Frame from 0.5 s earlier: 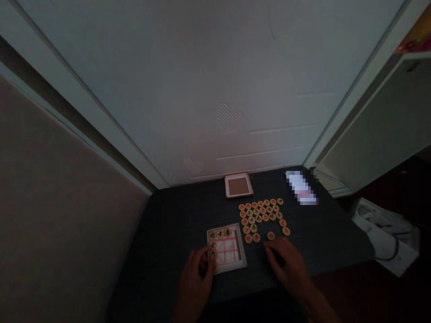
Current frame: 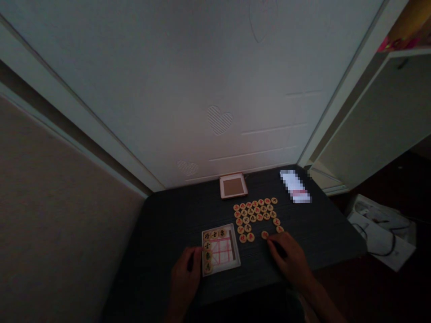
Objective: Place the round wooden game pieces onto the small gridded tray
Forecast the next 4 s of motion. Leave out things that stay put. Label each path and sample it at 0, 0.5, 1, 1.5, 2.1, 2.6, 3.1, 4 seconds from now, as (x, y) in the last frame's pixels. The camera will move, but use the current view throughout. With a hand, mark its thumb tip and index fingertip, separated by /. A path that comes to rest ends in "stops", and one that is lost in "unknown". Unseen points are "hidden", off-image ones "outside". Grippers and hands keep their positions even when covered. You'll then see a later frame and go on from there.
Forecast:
round wooden piece with black horse character: (251, 211) (251, 211) (251, 213) (250, 213) (247, 213) (228, 250) (233, 252) (235, 253)
left hand: (201, 250)/(204, 253) (196, 249)/(200, 249) (193, 250)/(198, 250) (190, 249)/(199, 251) (190, 249)/(198, 251) (227, 254)/(230, 247) (234, 254)/(232, 247) (233, 258)/(235, 247)
right hand: (271, 245)/(266, 241) (259, 218)/(255, 216) (251, 212)/(252, 213) (251, 212)/(252, 212) (247, 216)/(246, 213) (235, 260)/(227, 250) (239, 264)/(232, 254) (238, 260)/(236, 254)

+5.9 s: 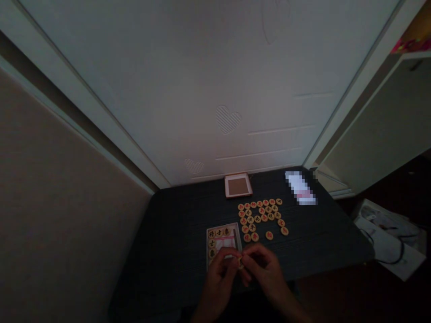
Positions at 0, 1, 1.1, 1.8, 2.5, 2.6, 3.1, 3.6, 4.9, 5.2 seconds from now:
round wooden piece with black horse character: (240, 262) (240, 257) (240, 257) (240, 257) (240, 255) (240, 255) (241, 253) hidden (234, 230) (235, 229)
left hand: (239, 257)/(241, 258) (238, 253)/(239, 253) (237, 254)/(238, 253) (237, 260)/(241, 257) (241, 261)/(240, 253) (241, 260)/(241, 252) (239, 262)/(242, 251) (229, 249)/(235, 239) (232, 235)/(233, 229) (233, 233)/(233, 228)
right hand: (244, 258)/(244, 261) (242, 265)/(238, 255) (242, 265)/(238, 255) (239, 259)/(241, 258) (244, 254)/(241, 253) (244, 254)/(241, 252) (243, 254)/(241, 251) (249, 254)/(245, 256) (249, 269)/(239, 266) (248, 269)/(239, 266)

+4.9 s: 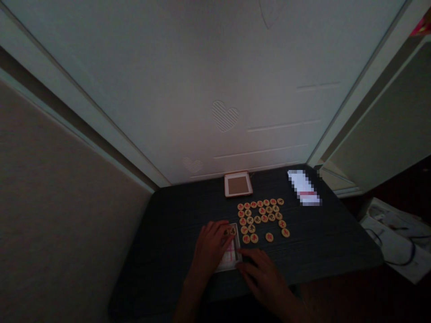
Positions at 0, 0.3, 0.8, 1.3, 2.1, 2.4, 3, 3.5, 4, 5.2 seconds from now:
round wooden piece with black chariot character: (280, 202) (280, 202) (280, 202) (280, 202) (280, 202) (280, 202) (280, 202) (280, 202) (280, 202) (246, 253)
left hand: (230, 236)/(231, 230) (231, 234)/(232, 228) (224, 236)/(227, 231) (225, 235)/(228, 233) (228, 236)/(234, 229) (227, 235)/(231, 230) (211, 260)/(209, 242) (215, 269)/(211, 245) (216, 270)/(211, 244) (250, 258)/(250, 253)
right hand: (247, 272)/(237, 269) (246, 272)/(237, 269) (246, 271)/(237, 269) (246, 271)/(236, 267) (246, 272)/(236, 268) (247, 272)/(237, 268) (249, 269)/(240, 265) (248, 271)/(238, 267) (282, 217)/(278, 210) (256, 269)/(247, 255)

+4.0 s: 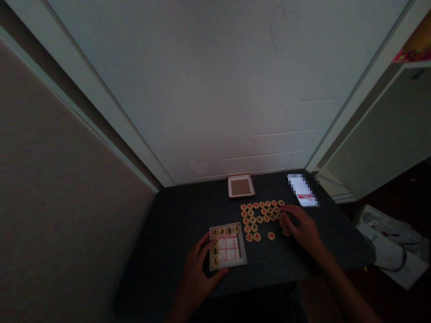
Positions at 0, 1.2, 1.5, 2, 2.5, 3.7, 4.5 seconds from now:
round wooden piece with black chariot character: (281, 203) (252, 248) stops
left hand: (220, 267)/(216, 241) (256, 252)/(255, 248) (253, 251)/(252, 251) (248, 250)/(249, 243) (248, 253)/(246, 246) (248, 248)/(246, 248) (250, 252)/(248, 248)
right hand: (284, 217)/(279, 210) (261, 262)/(253, 248) (255, 265)/(246, 251) (255, 259)/(247, 244) (252, 255)/(248, 241) stops

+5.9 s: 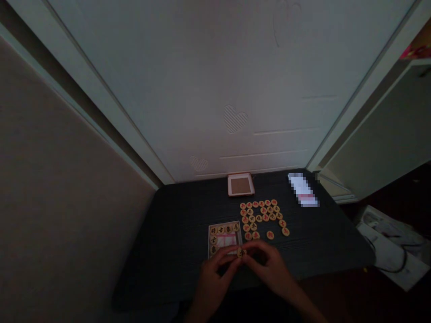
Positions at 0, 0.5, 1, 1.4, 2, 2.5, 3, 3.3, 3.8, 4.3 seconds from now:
round wooden piece with black chariot character: (242, 253) (226, 242) (219, 239) stops
left hand: (240, 261)/(240, 250) (210, 245)/(211, 240) (211, 247)/(213, 240) (211, 247)/(213, 240) (210, 247)/(213, 241) (210, 246)/(212, 241) (215, 241)/(216, 238) (214, 244)/(214, 242) (211, 245)/(212, 243) (210, 246)/(210, 244)
right hand: (243, 258)/(241, 251) (226, 246)/(225, 247) (222, 239)/(219, 240) (227, 246)/(221, 242) (223, 244)/(222, 240) (236, 250)/(233, 249) (264, 242)/(259, 232) (259, 238)/(252, 229) (265, 237)/(260, 231) (262, 230)/(259, 230)

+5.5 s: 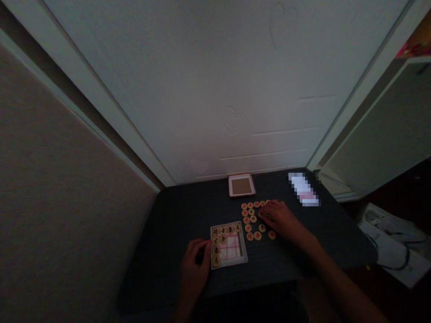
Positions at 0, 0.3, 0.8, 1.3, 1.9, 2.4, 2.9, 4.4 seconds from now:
round wooden piece with black cannon character: (261, 216) (256, 224) (240, 250) stops
left hand: (210, 245)/(211, 244) (215, 247)/(216, 246) (241, 250)/(241, 248) (238, 248)/(241, 246) (241, 253)/(241, 244) (245, 255)/(242, 246) (247, 258)/(246, 248) (243, 257)/(244, 248)
right hand: (262, 217)/(259, 217) (259, 232)/(254, 222) (246, 260)/(238, 250) (245, 259)/(239, 249) (246, 255)/(242, 247) (247, 252)/(244, 247) (248, 248)/(246, 250) (247, 257)/(242, 247)

